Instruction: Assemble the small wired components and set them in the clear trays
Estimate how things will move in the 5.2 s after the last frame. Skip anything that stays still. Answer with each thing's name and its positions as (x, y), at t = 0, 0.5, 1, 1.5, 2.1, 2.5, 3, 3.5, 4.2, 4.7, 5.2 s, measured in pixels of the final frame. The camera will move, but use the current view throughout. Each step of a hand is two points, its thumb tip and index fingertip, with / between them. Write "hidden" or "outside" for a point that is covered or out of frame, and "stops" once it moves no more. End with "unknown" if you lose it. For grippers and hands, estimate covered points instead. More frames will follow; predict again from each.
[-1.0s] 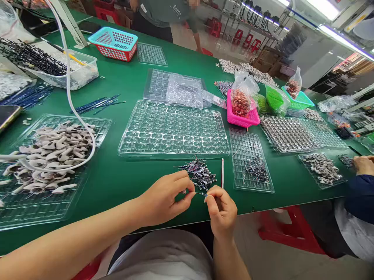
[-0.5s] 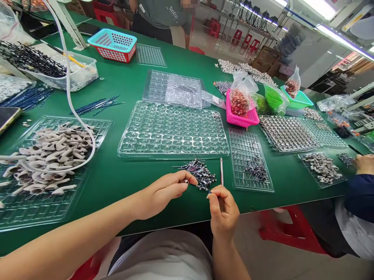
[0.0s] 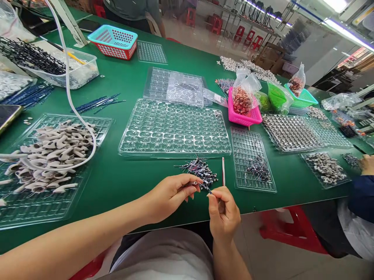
white earbud shell: (193, 184) (193, 183) (192, 185) (194, 187) (194, 186) (194, 187) (195, 187) (196, 190) (198, 193) (199, 193) (202, 189)
left hand: (196, 188)/(203, 186) (197, 188)/(203, 184) (195, 188)/(199, 187) (194, 190)/(199, 188) (195, 188)/(197, 184) (194, 189)/(197, 186) (194, 189)/(197, 185) (194, 192)/(198, 188) (197, 196)/(201, 192) (197, 198)/(202, 192) (196, 193)/(199, 188)
right hand: (212, 198)/(211, 197) (209, 198)/(209, 196) (208, 197)/(208, 197) (207, 196)/(205, 197) (208, 196)/(207, 198) (207, 195)/(205, 197) (206, 194)/(204, 197) (204, 195)/(202, 196) (204, 199)/(203, 193) (204, 199)/(202, 195) (209, 195)/(208, 197)

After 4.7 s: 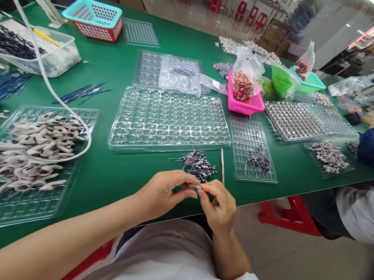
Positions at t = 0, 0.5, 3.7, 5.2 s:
left hand: (194, 192)/(199, 185) (193, 187)/(196, 182) (224, 97)/(220, 93) (189, 186)/(189, 184)
right hand: (201, 192)/(200, 188) (207, 188)/(206, 191) (203, 191)/(199, 191) (198, 184)/(195, 187)

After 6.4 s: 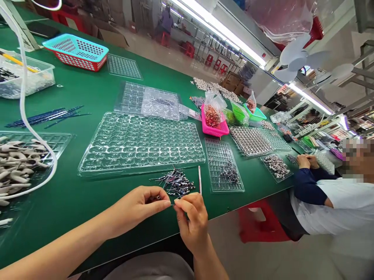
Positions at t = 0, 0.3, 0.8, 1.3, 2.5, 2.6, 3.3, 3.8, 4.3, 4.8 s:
white earbud shell: (158, 198) (157, 197) (158, 197) (159, 198) (167, 195) (168, 195) (167, 194) (168, 198) (172, 197) (172, 201)
small wired circuit strip: (173, 205) (172, 204) (174, 203) (179, 202) (182, 199) (181, 198) (179, 200) stops
left hand: (171, 203)/(167, 210) (172, 203)/(166, 210) (175, 201)/(166, 209) (170, 202)/(166, 208) (172, 196)/(178, 194) (173, 195)/(178, 193) (171, 194)/(176, 194) (172, 198)/(177, 201) (173, 201)/(175, 197) (171, 203)/(176, 200)
right hand: (179, 208)/(175, 204) (178, 208)/(176, 203) (181, 208)/(179, 207) (186, 205)/(184, 208) (188, 205)/(187, 204) (187, 206)/(186, 204) (184, 208)/(183, 205) (185, 205)/(183, 205) (182, 205)/(181, 206) (180, 206)/(178, 207)

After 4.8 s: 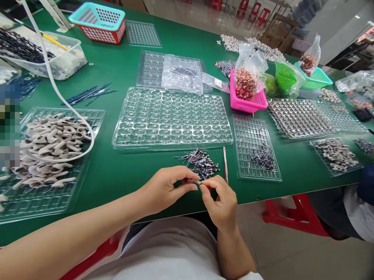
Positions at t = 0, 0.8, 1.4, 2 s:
left hand: (194, 184)/(199, 182) (196, 187)/(201, 184) (196, 190)/(202, 189) (196, 190)/(202, 190)

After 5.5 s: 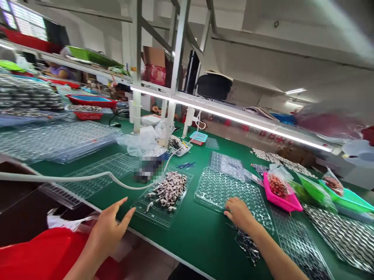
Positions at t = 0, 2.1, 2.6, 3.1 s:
large clear plastic tray: (233, 196) hidden hidden (64, 133)

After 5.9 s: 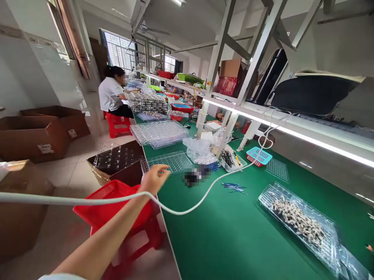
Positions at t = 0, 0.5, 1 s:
small clear grid tray: (169, 163) (177, 169) (185, 177)

